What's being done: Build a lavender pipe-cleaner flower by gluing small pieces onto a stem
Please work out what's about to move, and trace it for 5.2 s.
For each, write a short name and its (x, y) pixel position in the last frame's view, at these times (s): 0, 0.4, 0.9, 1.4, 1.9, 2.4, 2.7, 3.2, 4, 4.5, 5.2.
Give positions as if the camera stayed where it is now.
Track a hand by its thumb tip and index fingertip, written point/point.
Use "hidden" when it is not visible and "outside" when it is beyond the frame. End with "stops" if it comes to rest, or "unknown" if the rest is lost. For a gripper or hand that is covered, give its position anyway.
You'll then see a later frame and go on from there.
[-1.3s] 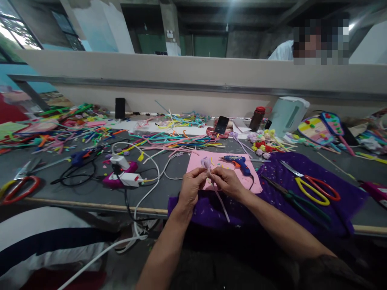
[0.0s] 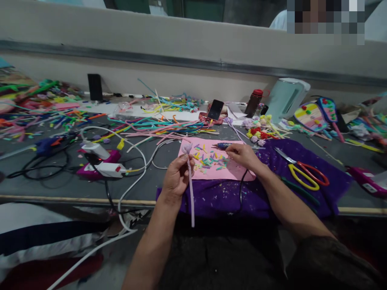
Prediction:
lavender pipe-cleaner flower with stem: (190, 179) (187, 180) (189, 180) (198, 182) (199, 182) (197, 181) (198, 181) (197, 184) (198, 184) (199, 182) (199, 186)
left hand: (189, 158)/(192, 158) (184, 157)/(187, 157) (189, 157)/(191, 158) (196, 157)/(199, 161) (197, 158)/(199, 165) (194, 157)/(194, 162) (195, 158)/(195, 162) (198, 160)/(199, 164) (199, 161)/(200, 167) (201, 162)/(201, 167) (202, 163)/(202, 167)
right hand: (229, 153)/(226, 154) (215, 154)/(211, 155) (206, 154)/(205, 153) (207, 159)/(205, 158) (202, 160)/(201, 162) (209, 156)/(209, 156) (208, 154)/(205, 158) (202, 163)/(200, 162) (205, 161)/(203, 163) (204, 163)/(206, 165) (209, 163)/(209, 164)

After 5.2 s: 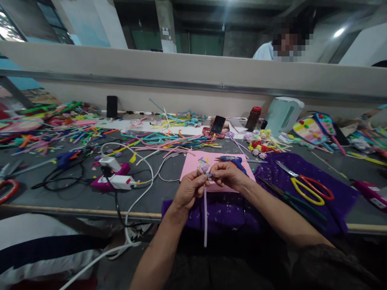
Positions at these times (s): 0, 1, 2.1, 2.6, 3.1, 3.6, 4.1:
lavender pipe-cleaner flower with stem: (205, 197) (202, 195) (200, 195) (203, 191) stops
blue hot glue gun: (235, 162) (235, 162) (234, 161) (243, 154) (231, 159) (228, 167) (224, 173)
left hand: (207, 176)/(207, 179) (204, 173)/(205, 178) (199, 172)/(202, 174) (201, 171)/(205, 171) (203, 168)/(204, 173) (202, 171)/(204, 169) (202, 171)/(204, 171)
right hand: (214, 175)/(214, 176) (214, 169)/(209, 165) (236, 166)/(241, 169) (243, 158)/(242, 161) (232, 174)/(229, 164) (229, 181)/(224, 174) (226, 189)/(223, 180)

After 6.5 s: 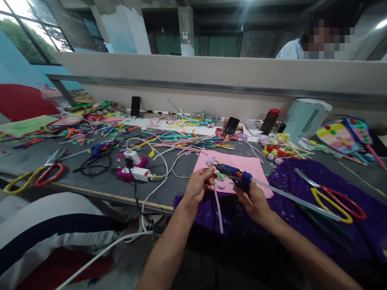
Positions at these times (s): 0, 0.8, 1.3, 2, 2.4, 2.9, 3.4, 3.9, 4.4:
lavender pipe-cleaner flower with stem: (215, 190) (215, 188) (214, 189) (213, 189) (216, 194) (218, 194) (215, 193) (213, 195) (207, 197)
blue hot glue gun: (238, 175) (241, 171) (248, 160) (248, 164) stops
left hand: (214, 169)/(215, 174) (213, 168)/(213, 172) (212, 169)/(214, 170) (214, 170)/(217, 172) (219, 173)/(220, 179) (218, 173)/(220, 180) (217, 173)/(218, 177) (219, 174)/(218, 180) (225, 182)/(225, 187)
right hand: (239, 189)/(237, 186) (244, 185)/(240, 177) (248, 163)/(252, 166) (223, 186)/(225, 186) (224, 176)/(223, 179) (223, 176)/(222, 176) (223, 177)/(221, 176) (226, 176)/(223, 176) (234, 173)/(231, 173)

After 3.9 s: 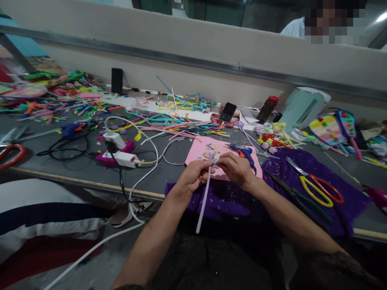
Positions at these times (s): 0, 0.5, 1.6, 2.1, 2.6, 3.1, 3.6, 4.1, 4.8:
lavender pipe-cleaner flower with stem: (207, 184) (200, 186) (200, 186) (199, 185) (204, 176) (211, 176) (211, 176) (210, 177) (203, 177)
small mint-green pipe-cleaner piece: (215, 160) (224, 162) hidden hidden hidden hidden hidden hidden hidden
left hand: (214, 162)/(213, 168) (220, 170)/(220, 176) (221, 171)/(222, 177) (217, 164)/(220, 168) (207, 155)/(209, 157) (207, 157)/(205, 156) (208, 157)/(206, 158) (209, 157)/(206, 158) (204, 156)/(206, 157)
right hand: (222, 164)/(218, 164) (230, 161)/(227, 161) (227, 163)/(225, 167) (238, 150)/(232, 143) (208, 164)/(208, 170) (209, 163)/(210, 168) (210, 162)/(209, 167) (208, 165)/(209, 170) (213, 159)/(212, 165)

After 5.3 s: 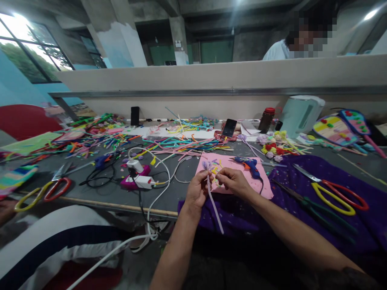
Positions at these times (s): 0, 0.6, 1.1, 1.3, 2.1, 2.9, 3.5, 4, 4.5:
lavender pipe-cleaner flower with stem: (210, 192) (221, 189) (223, 187) (221, 188) (222, 191) (220, 190) (218, 189) (219, 186) (218, 192)
right hand: (218, 176)/(218, 181) (216, 175)/(218, 180) (219, 173)/(221, 177) (217, 176)/(219, 180) (215, 182)/(219, 187) (214, 183)/(218, 186) (213, 183)/(216, 188) (215, 180)/(216, 188) (215, 181)/(219, 190)

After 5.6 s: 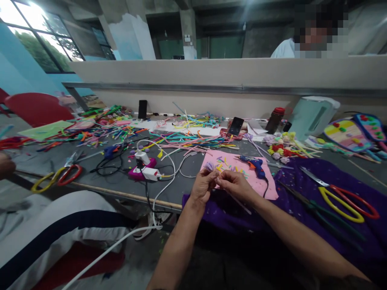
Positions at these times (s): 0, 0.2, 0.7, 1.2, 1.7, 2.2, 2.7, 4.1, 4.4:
lavender pipe-cleaner flower with stem: (225, 187) (226, 183) (226, 184) (225, 183) (226, 183) (221, 182) (220, 177) stops
right hand: (218, 181)/(221, 186) (221, 176)/(222, 184) (221, 176)/(222, 183) (218, 180)/(221, 185) (218, 180)/(221, 185) (220, 177)/(222, 186) (222, 173)/(222, 181) (221, 174)/(220, 181) (220, 176)/(220, 183)

